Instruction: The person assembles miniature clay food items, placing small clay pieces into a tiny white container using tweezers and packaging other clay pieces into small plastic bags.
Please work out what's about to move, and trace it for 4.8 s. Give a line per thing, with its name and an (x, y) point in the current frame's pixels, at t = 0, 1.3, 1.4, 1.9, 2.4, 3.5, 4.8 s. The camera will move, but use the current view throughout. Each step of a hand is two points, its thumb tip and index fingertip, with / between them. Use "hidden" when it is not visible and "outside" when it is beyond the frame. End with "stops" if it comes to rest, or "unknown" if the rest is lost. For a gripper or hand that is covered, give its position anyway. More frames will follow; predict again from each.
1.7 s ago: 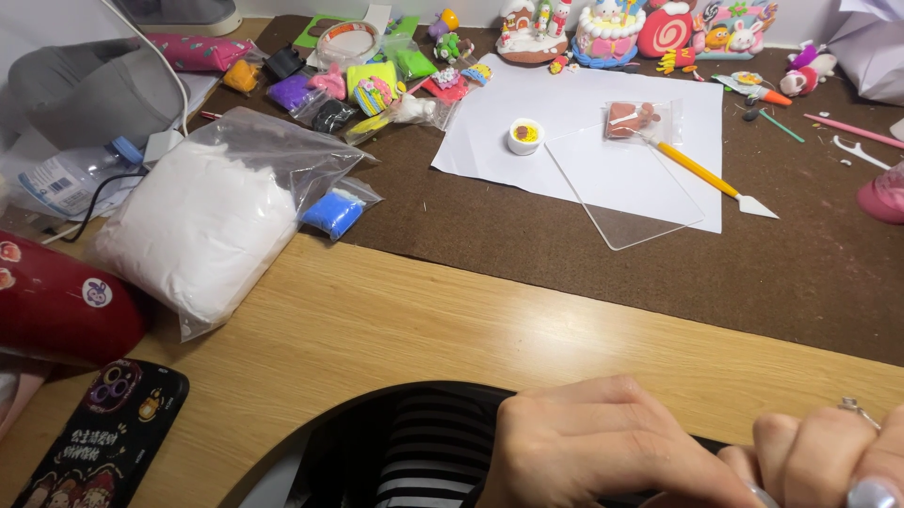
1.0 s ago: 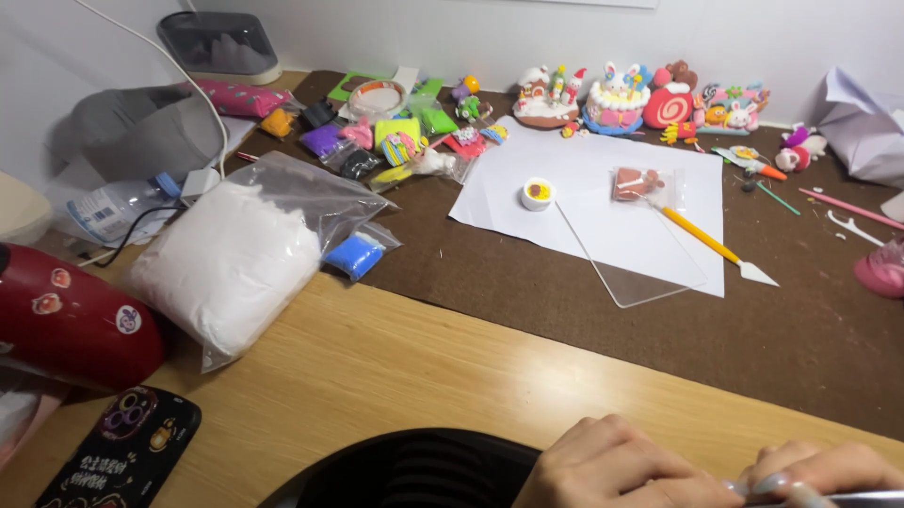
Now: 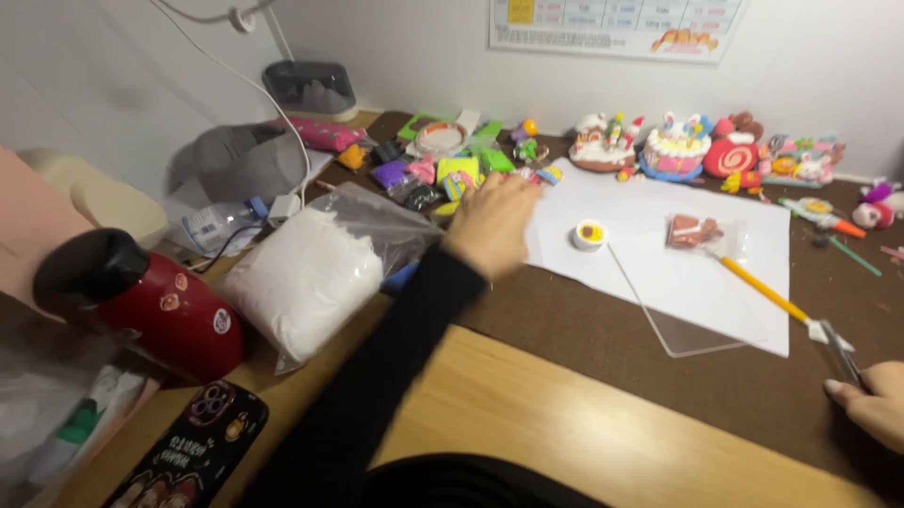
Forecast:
metal tweezers: (842, 354) (900, 367) stops
left hand: (514, 247)/(533, 231) (644, 326)/(620, 280) (652, 309)/(617, 285) (639, 303)/(613, 315) (625, 284)/(620, 310) (627, 284)/(619, 307) (628, 267)/(614, 288)
right hand: (829, 382)/(861, 416) (639, 289)/(633, 297) (637, 291)/(631, 298) (645, 272)/(629, 292) (615, 299)/(626, 311) (628, 292)/(627, 304) (648, 278)/(644, 288)

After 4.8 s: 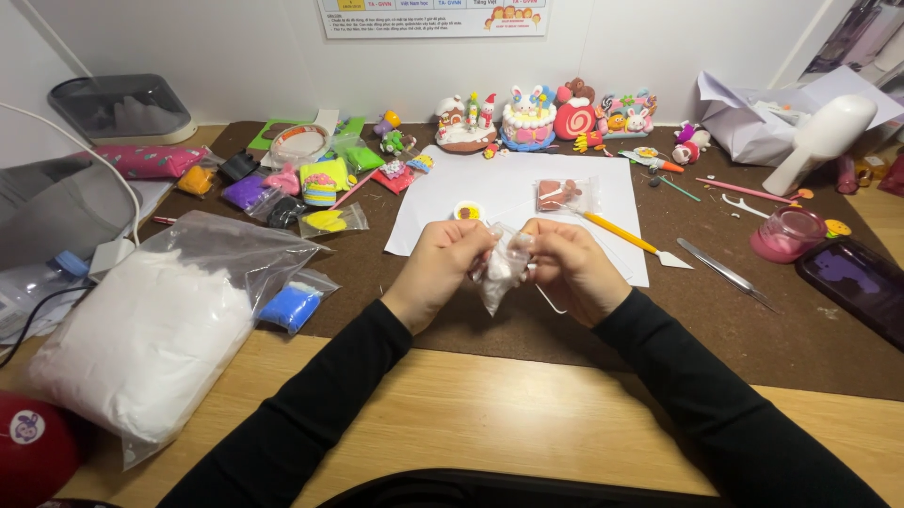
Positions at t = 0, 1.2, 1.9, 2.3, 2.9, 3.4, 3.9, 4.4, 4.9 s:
small bag of white clay: (500, 274) (496, 252) (501, 264) stops
left hand: (499, 239)/(491, 263) (494, 267)/(502, 220) (492, 276)/(504, 237) (497, 272)/(504, 236) (497, 269)/(496, 235) (498, 271)/(498, 239) (492, 271)/(492, 240) stops
right hand: (521, 245)/(520, 255) (516, 266)/(511, 254) (516, 269)/(513, 264) (517, 263)/(521, 262) (528, 263)/(515, 250) (528, 259)/(532, 256) (550, 237)/(539, 232) (549, 234)/(563, 250) (551, 245)/(555, 246)

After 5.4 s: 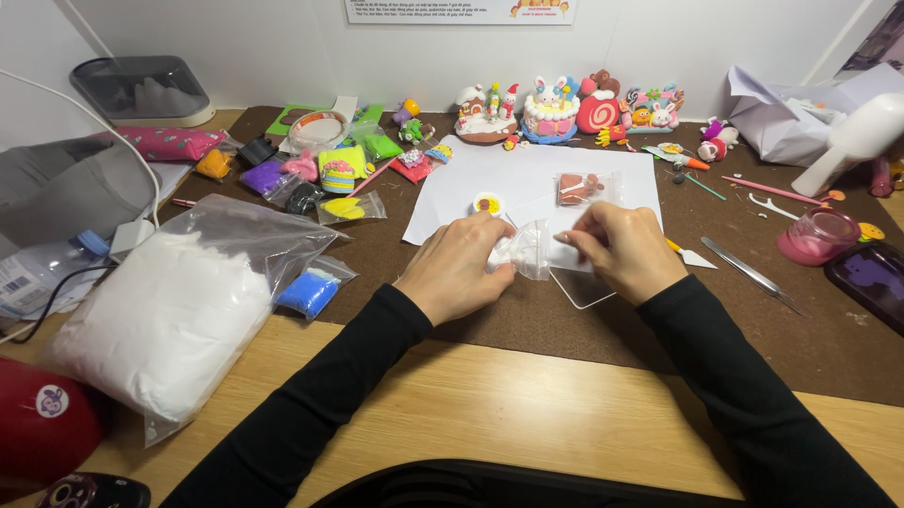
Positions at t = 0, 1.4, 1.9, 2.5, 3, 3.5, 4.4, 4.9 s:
small bag of white clay: (518, 251) (512, 273) (510, 281) (507, 284) (494, 273) (391, 228) stops
small bag of orange clay: (215, 164) (215, 164) (215, 164) (215, 164) (215, 164) (225, 159) (239, 153) (213, 134)
left hand: (511, 263)/(509, 233) (522, 228)/(520, 234) (528, 240)/(527, 246) (532, 246)/(530, 246) (508, 233)/(510, 240) (308, 133)/(283, 135) (242, 161)/(209, 151) (197, 124)/(179, 104)
right hand: (571, 235)/(576, 236) (539, 269)/(547, 274) (535, 263)/(538, 273) (536, 264)/(545, 281) (527, 264)/(529, 273) (559, 239)/(550, 244) (559, 230)/(560, 241) (609, 189)/(598, 199)

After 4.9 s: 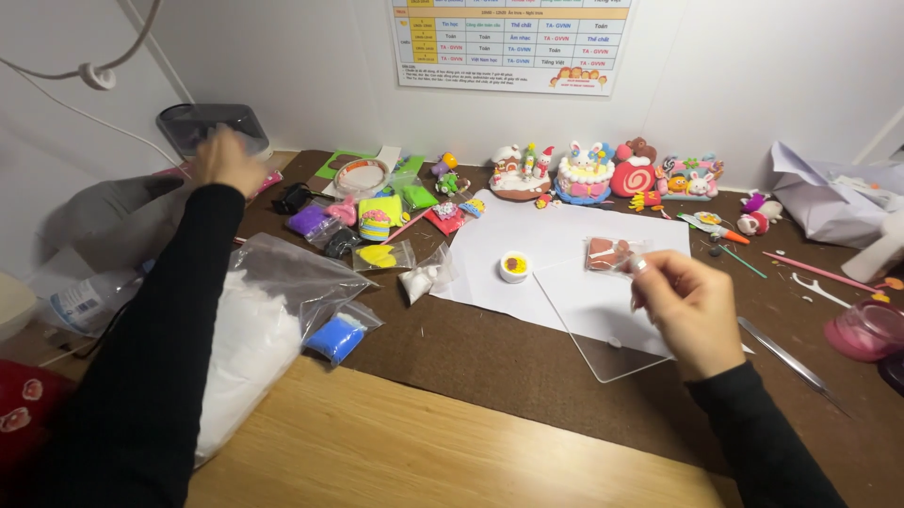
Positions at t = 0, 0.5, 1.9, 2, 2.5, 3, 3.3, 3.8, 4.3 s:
small bag of orange clay: (268, 179) (545, 316) (545, 349) (553, 336) (541, 326) (539, 337) (537, 334) (519, 314) (517, 315)
left hand: (256, 168)/(243, 149) (537, 313)/(571, 260) (572, 328)/(563, 286) (571, 362)/(571, 278) (551, 332)/(558, 291) (547, 333)/(560, 302) (558, 335)/(561, 297) (534, 306)/(528, 291) (528, 307)/(524, 294)
right hand: (636, 264)/(624, 273) (586, 308)/(584, 326) (589, 316)/(596, 322) (592, 319)/(604, 313) (580, 319)/(573, 304) (574, 324)/(575, 324) (582, 317)/(583, 321) (604, 297)/(604, 283) (612, 291)/(634, 316)

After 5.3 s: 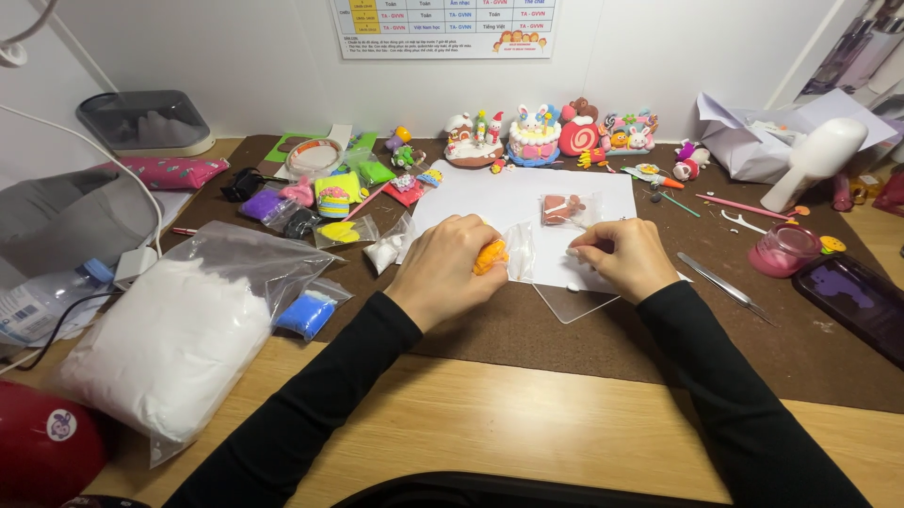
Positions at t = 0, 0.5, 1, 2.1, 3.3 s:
small bag of orange clay: (497, 255) (495, 261) (501, 264) (489, 300) (487, 296)
left hand: (505, 264)/(495, 247) (504, 272)/(489, 250) (509, 280)/(505, 233) (513, 263)/(512, 267) (506, 237)/(497, 263)
right hand: (579, 251)/(577, 246) (579, 254)/(576, 248) (529, 272)/(529, 275) (520, 293)/(527, 298) (513, 262)/(540, 298)

